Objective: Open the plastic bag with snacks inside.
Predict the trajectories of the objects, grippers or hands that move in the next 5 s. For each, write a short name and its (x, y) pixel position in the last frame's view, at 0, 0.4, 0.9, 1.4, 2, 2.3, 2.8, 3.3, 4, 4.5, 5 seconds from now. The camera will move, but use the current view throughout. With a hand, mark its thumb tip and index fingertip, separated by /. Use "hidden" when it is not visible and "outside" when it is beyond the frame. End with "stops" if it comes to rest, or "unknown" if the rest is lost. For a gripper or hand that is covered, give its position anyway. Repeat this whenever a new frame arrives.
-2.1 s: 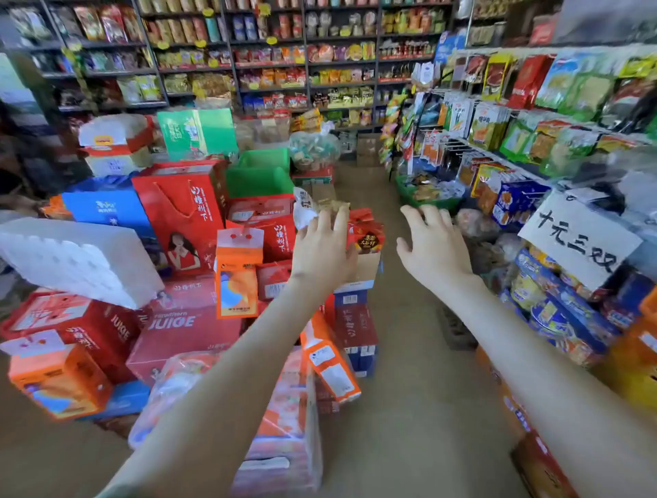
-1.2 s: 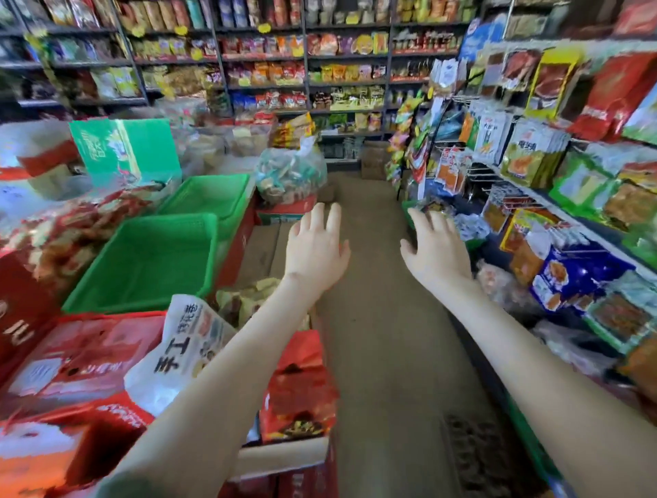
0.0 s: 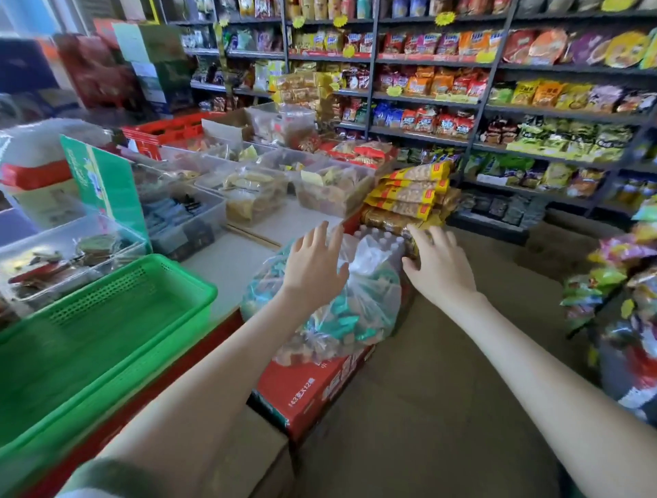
clear plastic bag of snacks: (339, 303) (339, 303) (339, 303) (334, 288) (349, 279) (344, 292) (339, 297) (345, 290) (343, 294) (340, 299) (327, 298)
left hand: (348, 258)/(338, 218) (360, 241)/(347, 223) (353, 248)/(339, 230) (386, 277)/(369, 261) (371, 241)/(368, 237) (361, 285)/(357, 250) (352, 280)/(352, 270) (362, 262)/(352, 240) (370, 277)/(374, 259) (314, 282)/(307, 245) (265, 276)/(254, 248)
right hand: (406, 257)/(412, 224) (381, 224)/(374, 200) (369, 233)/(356, 218) (386, 259)/(368, 251) (364, 213)/(363, 215) (368, 234)/(353, 210) (373, 257)/(357, 253) (367, 210)/(358, 218) (386, 234)/(366, 238) (364, 240)/(345, 226) (319, 218)/(301, 203)

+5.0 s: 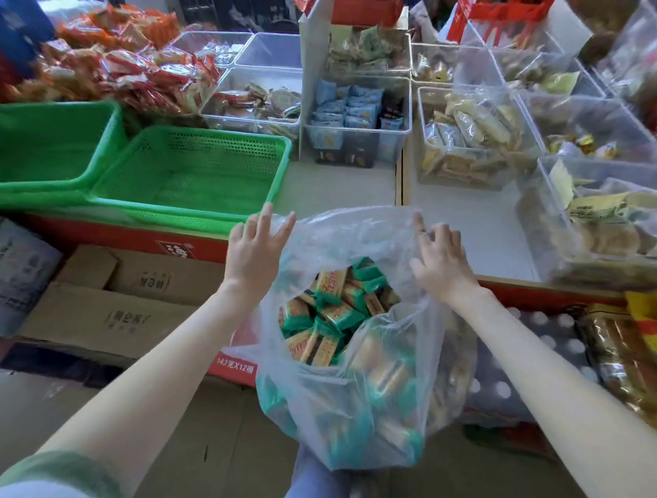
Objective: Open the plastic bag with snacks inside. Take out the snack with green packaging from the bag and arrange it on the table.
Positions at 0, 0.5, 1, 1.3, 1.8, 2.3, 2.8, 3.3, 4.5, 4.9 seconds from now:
clear plastic bag of snacks: (354, 334) (361, 350) (360, 330) (361, 316) (372, 302) (361, 278) (363, 282) (352, 293) (353, 343) (353, 342)
left hand: (256, 251)/(282, 212) (308, 267)/(345, 245) (343, 355)/(338, 317) (327, 453)/(336, 390) (326, 446)/(350, 433) (332, 359)/(352, 344) (336, 404)/(349, 383) (342, 413)/(357, 376) (360, 282)/(378, 242) (374, 225)/(382, 214)
right hand: (411, 252)/(420, 209) (417, 255)/(421, 243) (367, 358)/(374, 316) (359, 489)/(359, 419) (363, 453)/(357, 408) (362, 372)/(379, 334) (379, 419)/(374, 375) (398, 387)/(393, 336) (426, 277)/(400, 246) (445, 254)/(427, 227)

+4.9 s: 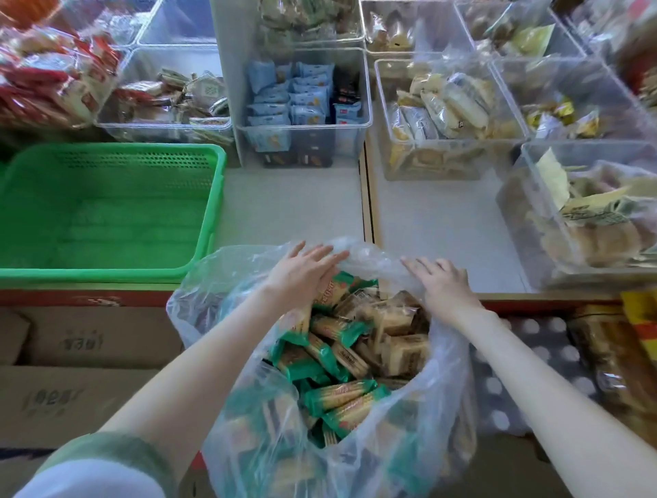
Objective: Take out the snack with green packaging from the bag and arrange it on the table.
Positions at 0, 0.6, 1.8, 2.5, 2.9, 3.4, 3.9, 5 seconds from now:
clear plastic bag of snacks: (334, 375) (335, 369) (342, 351) stops
green-edged cracker packet: hidden hidden (282, 208) (256, 191) stops
green-edged cracker packet: hidden hidden (301, 333) (301, 333) (292, 336) (259, 252) (267, 191) (254, 183)
left hand: (339, 266)/(348, 246) (303, 314)/(302, 270) (231, 219)/(218, 177) (224, 217)/(219, 183) (218, 236)/(216, 212) (195, 210)/(185, 183) (215, 201)/(217, 175) (257, 332)/(271, 295)
right hand: (428, 285)/(403, 252) (366, 294)/(319, 281) (291, 218)/(295, 190) (271, 176)/(271, 155) (295, 336)/(278, 313) (246, 260)/(234, 220) (272, 197)/(271, 177) (293, 352)/(296, 324)

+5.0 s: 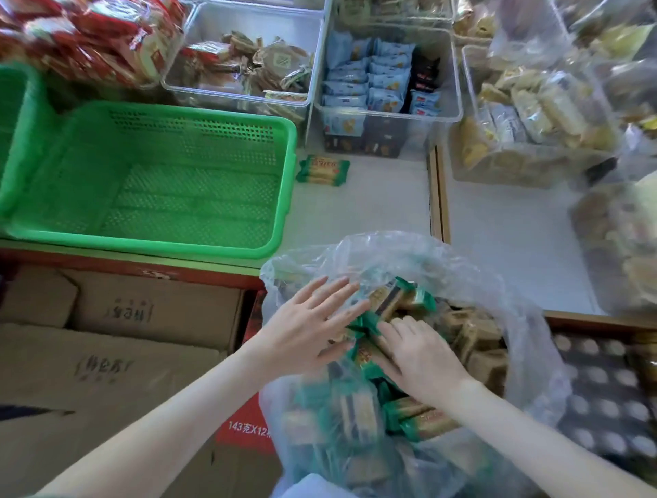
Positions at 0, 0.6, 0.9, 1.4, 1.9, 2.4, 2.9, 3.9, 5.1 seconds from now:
green-edged cracker packet: (368, 351) (384, 300) (354, 186) (322, 158) stops
green-edged cracker packet: hidden hidden hidden hidden hidden (401, 331) (389, 268) (359, 173) (359, 173)
left hand: (350, 338)/(364, 299) (328, 269)/(330, 235) (293, 207)/(288, 179) (297, 191)/(293, 161) (298, 189)/(294, 177) (360, 314)/(369, 281) (335, 223)/(331, 197) (304, 203)/(301, 176) (331, 278)/(325, 251)
right hand: (377, 359)/(381, 330) (405, 297)/(383, 280) (376, 192)/(358, 179) (332, 153)/(329, 147) (365, 189)/(359, 163) (401, 334)/(407, 307) (397, 282)/(366, 248) (382, 178)/(372, 149) (401, 326)/(370, 304)

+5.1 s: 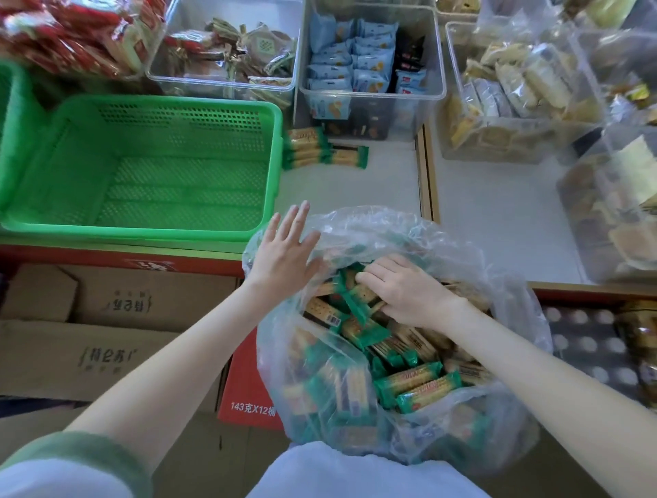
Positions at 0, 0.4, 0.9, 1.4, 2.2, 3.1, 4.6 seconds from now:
green-edged cracker packet: (361, 295) (380, 158) (338, 148) (348, 150) stops
green-edged cracker packet: hidden hidden hidden hidden (359, 309) (344, 142) (349, 141)
left hand: (321, 256)/(315, 231) (311, 165)/(304, 163) (294, 168)/(292, 143) (291, 213)/(291, 198) (286, 238)/(287, 207) (293, 192)/(288, 167) (353, 225)/(364, 204)
right hand: (392, 299)/(360, 279) (366, 176)/(372, 144) (344, 158)/(344, 132) (355, 233)/(345, 211) (365, 310)/(331, 289) (356, 157)/(344, 125) (406, 287)/(376, 272)

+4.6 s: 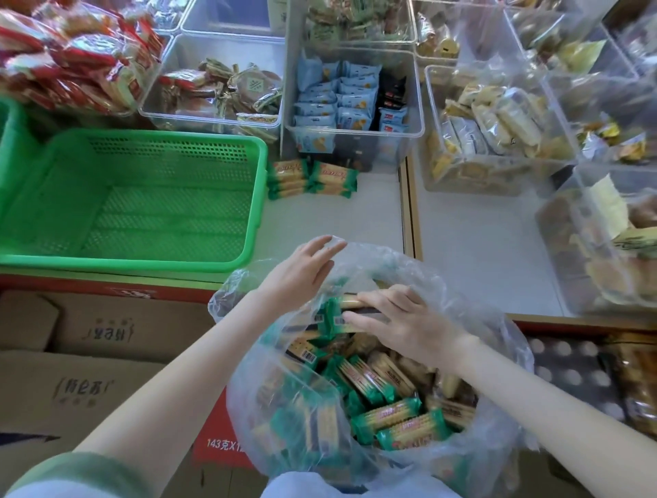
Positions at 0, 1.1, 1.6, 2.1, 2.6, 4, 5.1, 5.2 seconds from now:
green-edged cracker packet: (349, 313) (372, 185) (376, 192) stops
green-edged cracker packet: hidden hidden hidden hidden (363, 362) (378, 183) stops
left hand: (330, 260)/(342, 239) (306, 208)/(309, 200) (316, 353)/(317, 305) (314, 370)/(322, 327) (309, 359)/(310, 323) (253, 229)/(261, 209) (303, 379)/(311, 340) (307, 370)/(313, 332)
right hand: (382, 323)/(350, 308) (390, 193)/(384, 164) (367, 393)/(382, 376) (375, 392)/(351, 362) (364, 392)/(371, 372) (375, 213)/(371, 186) (391, 386)/(358, 366) (397, 383)/(358, 356)

